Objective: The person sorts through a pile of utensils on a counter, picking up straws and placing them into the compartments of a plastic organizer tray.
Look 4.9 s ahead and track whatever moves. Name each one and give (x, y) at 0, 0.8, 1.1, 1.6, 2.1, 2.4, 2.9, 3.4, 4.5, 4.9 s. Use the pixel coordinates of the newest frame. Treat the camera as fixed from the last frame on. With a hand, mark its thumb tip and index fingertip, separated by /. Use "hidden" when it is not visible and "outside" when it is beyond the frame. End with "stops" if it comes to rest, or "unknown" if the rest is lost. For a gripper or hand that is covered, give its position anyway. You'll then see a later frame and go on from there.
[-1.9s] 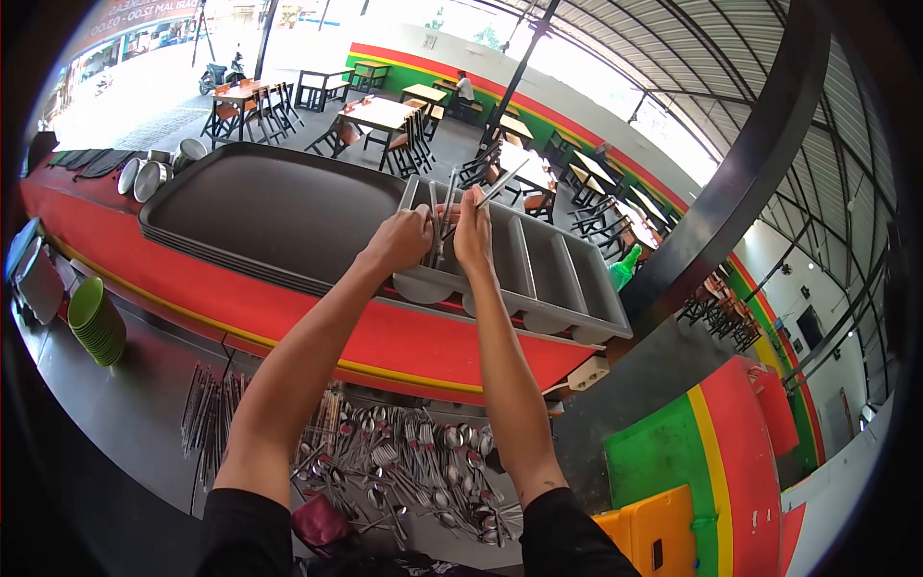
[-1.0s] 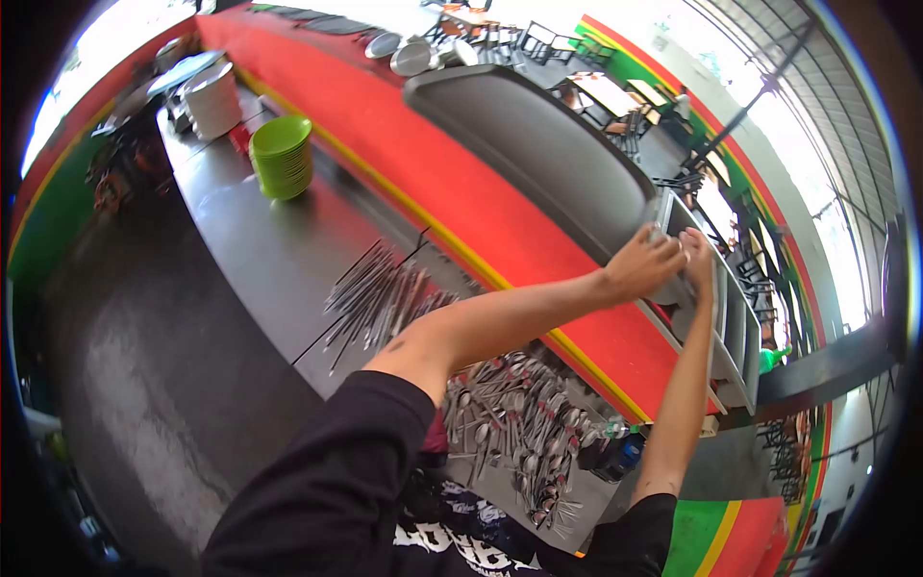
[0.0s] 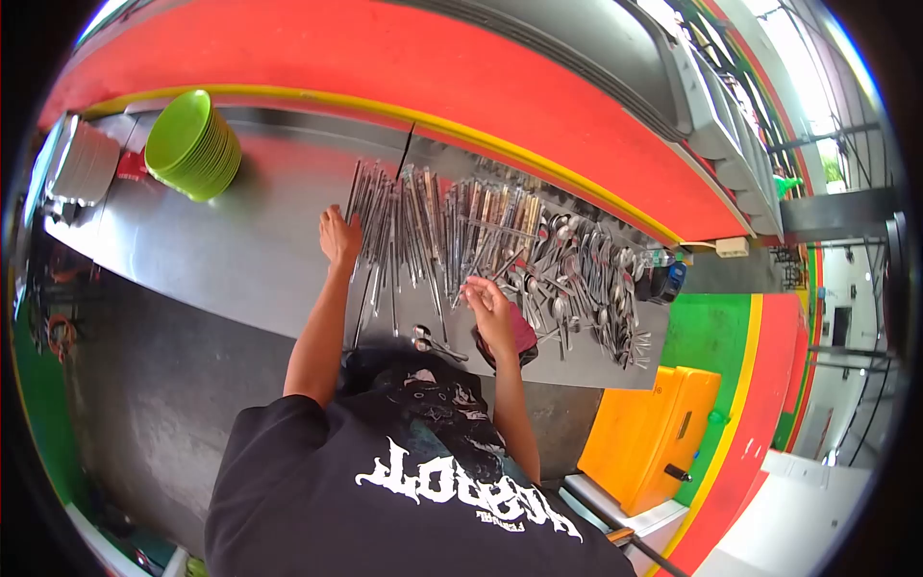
bunch of metal straws: (353, 198) (323, 201) (310, 218) (444, 255) (493, 265) (611, 229) (799, 132) (736, 88) hidden hidden
left hand: (353, 216)/(340, 212) (331, 220)/(326, 221) (324, 239)/(322, 238) (423, 285)/(427, 271) (473, 299)/(478, 293) (589, 267)/(584, 275) (785, 150)/(784, 144) (727, 106)/(721, 97) (778, 156)/(783, 124) (556, 338)/(546, 308)
right hand: (469, 291)/(467, 282) (422, 295)/(420, 288) (413, 278)/(410, 271) (433, 275)/(418, 271) (487, 281)/(470, 286) (602, 245)/(581, 249) (799, 141)/(785, 132) (733, 94)/(726, 95) (782, 136)/(773, 118) (581, 336)/(577, 332)

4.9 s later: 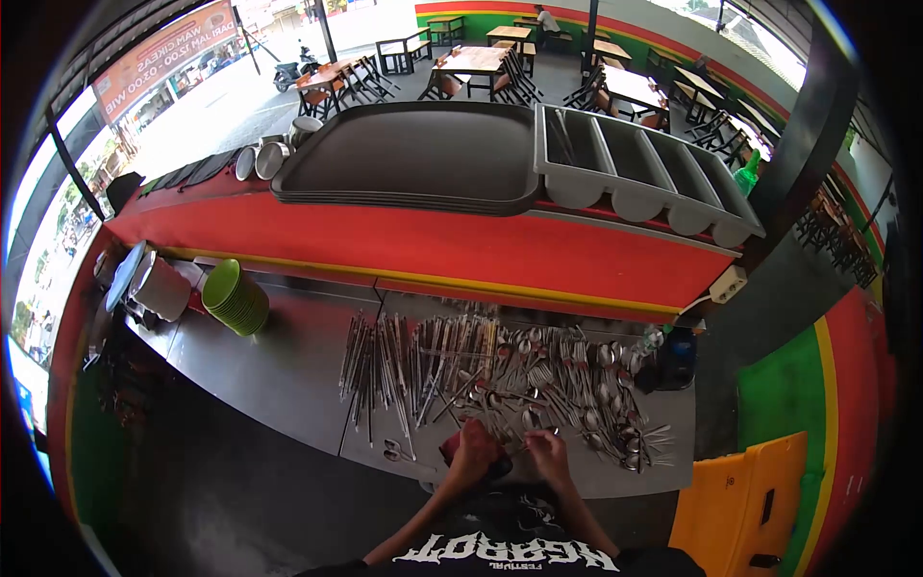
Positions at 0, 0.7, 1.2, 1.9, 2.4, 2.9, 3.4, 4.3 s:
bunch of metal straws: hidden (342, 338) (340, 341) (343, 343) (343, 348) (342, 341) (424, 340) (572, 118)
left hand: (493, 442)/(473, 412) (345, 362)/(338, 359) (340, 364)/(336, 362) (342, 362)/(339, 366) (342, 368)/(339, 369) (340, 361)/(337, 368) (411, 371)/(409, 375) (564, 125)/(563, 140)
right hand: (529, 439)/(527, 436) (360, 381)/(362, 371) (356, 395)/(361, 390) (362, 409)/(368, 404) (373, 405)/(378, 401) (385, 400)/(387, 396) (416, 328)/(411, 330) (555, 80)/(548, 99)

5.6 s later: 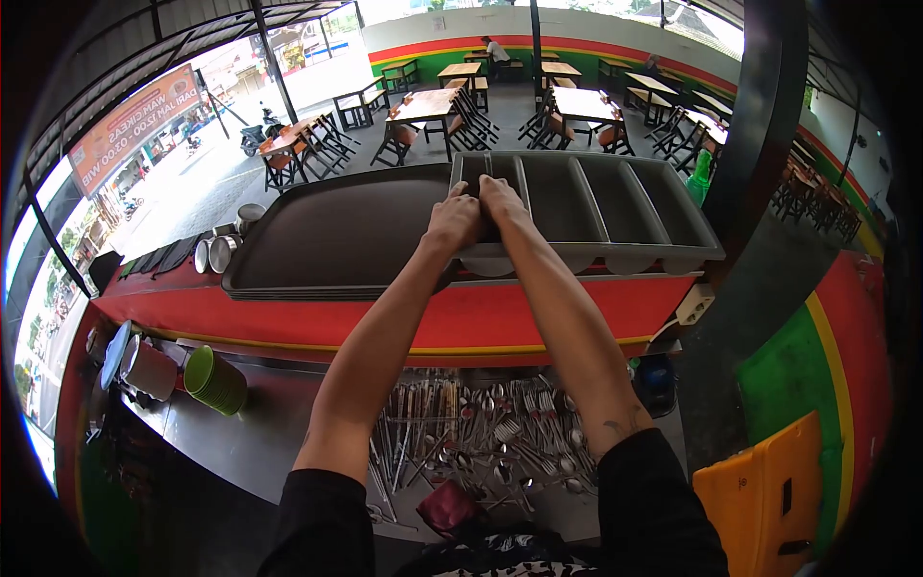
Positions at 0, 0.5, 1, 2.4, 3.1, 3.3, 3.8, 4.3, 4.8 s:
bunch of metal straws: hidden hidden hidden hidden (355, 439) (364, 439) (346, 468) (360, 480) (385, 458)
left hand: (476, 221)/(472, 212) (482, 221)/(472, 212) (474, 191)/(472, 182) (338, 453)/(328, 448) (330, 446)/(328, 447) (329, 447)/(326, 446) (324, 436)/(343, 442) (354, 453)/(365, 453) (369, 436)/(382, 427)
right hand: (483, 192)/(481, 190) (482, 206)/(479, 201) (476, 169)/(473, 168) (349, 463)/(356, 450) (354, 451)/(364, 449) (361, 450)/(370, 451) (347, 472)/(349, 479) (361, 486)/(360, 488) (418, 480)/(401, 488)

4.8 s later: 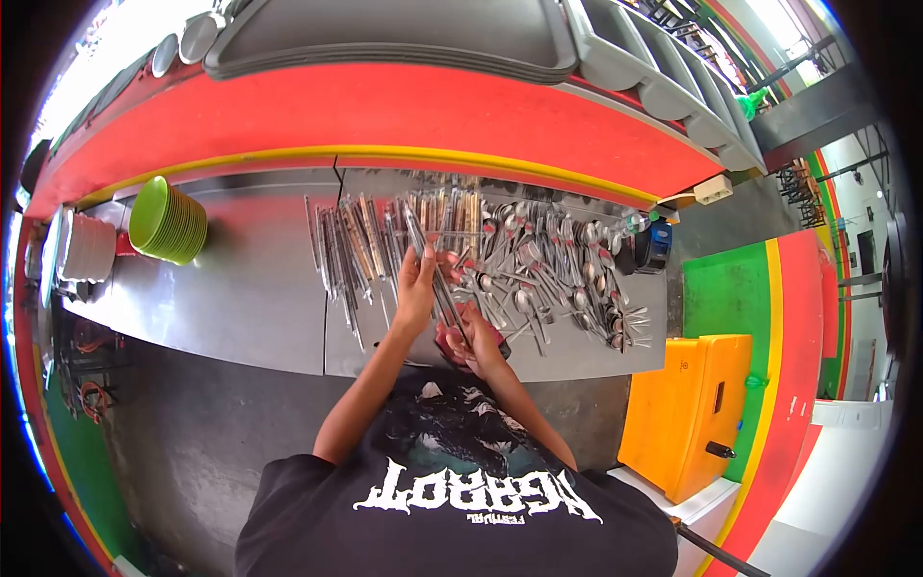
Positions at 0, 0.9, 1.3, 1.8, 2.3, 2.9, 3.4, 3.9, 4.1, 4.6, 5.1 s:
bunch of metal straws: (436, 278) (595, 167) (672, 6) (626, 14) (610, 41) hidden hidden hidden hidden hidden hidden
left hand: (429, 249)/(439, 238) (611, 166)/(605, 186) (678, 11)/(651, 24) (617, 17)/(605, 6) (616, 6)/(615, 5) (529, 188)/(547, 185) (390, 294)/(391, 285) (320, 271)/(314, 271) (313, 255)/(302, 254) (321, 252)/(314, 251) (346, 269)/(339, 268)
right hand: (472, 305)/(444, 317) (618, 203)/(594, 192) (680, 36)/(667, 41) (639, 31)/(630, 33) (645, 26)/(633, 24) (611, 16)/(603, 32) (614, 27)/(598, 19) (351, 293)/(357, 280) (330, 290)/(342, 269) (334, 281)/(346, 265) (355, 280)/(366, 269)

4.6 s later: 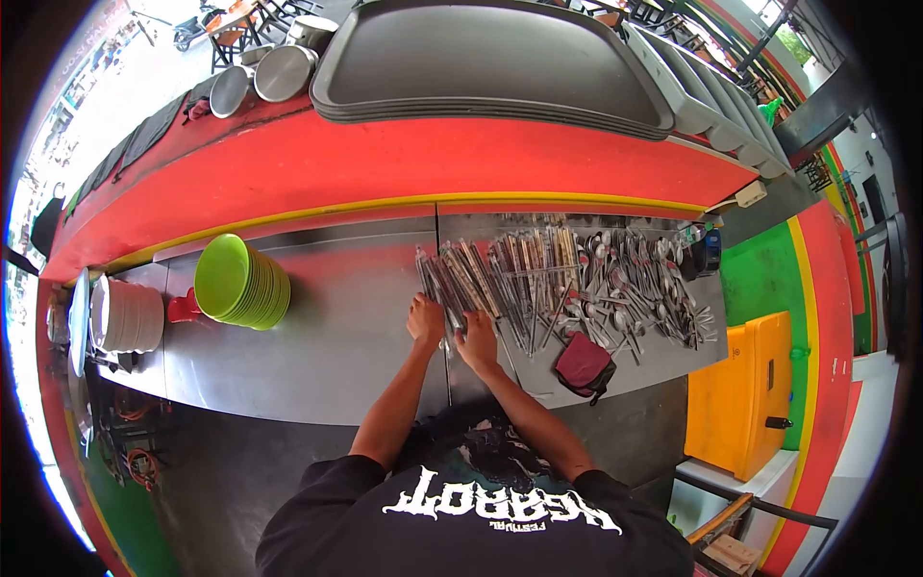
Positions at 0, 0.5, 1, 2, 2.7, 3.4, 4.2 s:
bunch of metal straws: hidden (468, 304) (468, 313) (518, 323) (673, 236) (703, 58) hidden
left hand: (434, 302)/(424, 302) (464, 316)/(455, 316) (470, 306)/(462, 315) (538, 310)/(520, 327) (683, 249)/(674, 244) (715, 58)/(697, 59) (687, 69)/(677, 69)
right hand: (458, 330)/(468, 313) (481, 326)/(490, 314) (481, 324)/(485, 315) (540, 329)/(532, 324) (674, 268)/(658, 276) (701, 81)/(695, 83) (703, 87)/(699, 93)

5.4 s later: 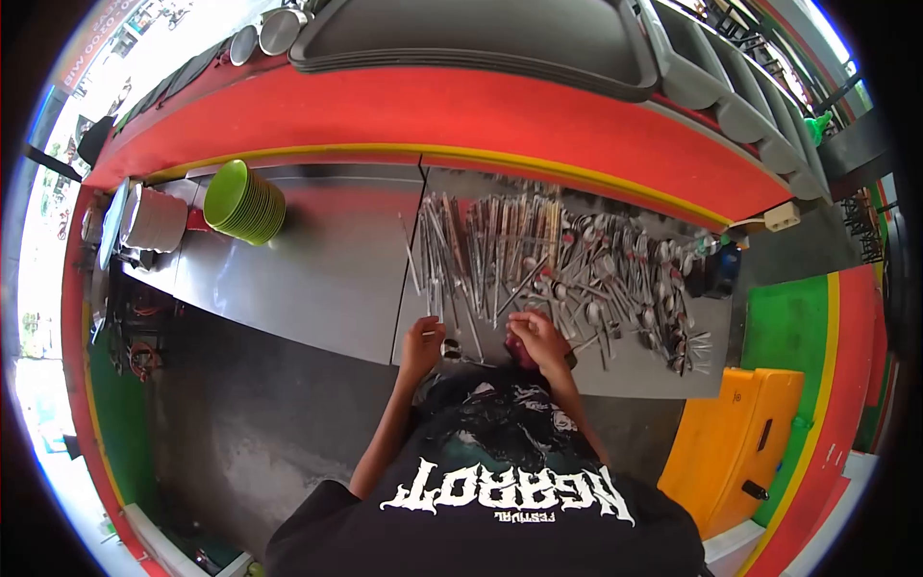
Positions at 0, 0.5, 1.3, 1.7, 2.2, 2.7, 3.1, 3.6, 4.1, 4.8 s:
bunch of metal straws: hidden hidden (429, 260) (428, 260) (435, 264) (467, 291) (495, 272) (594, 236) (735, 43) (702, 46)
left hand: (440, 324)/(436, 318) (416, 257)/(399, 253) (418, 259)/(413, 264) (415, 259)/(414, 265) (435, 267)/(442, 268) (461, 242)/(477, 252) (465, 208)/(494, 226) (596, 187)/(613, 208) (743, 31)/(731, 57) (705, 35)/(684, 42)
right hand: (513, 323)/(510, 320) (428, 284)/(436, 266) (433, 288)/(438, 275) (426, 286)/(433, 272) (446, 282)/(434, 290) (478, 309)/(470, 321) (519, 318)/(509, 307) (584, 286)/(584, 266) (743, 88)/(734, 77) (706, 60)/(710, 62)

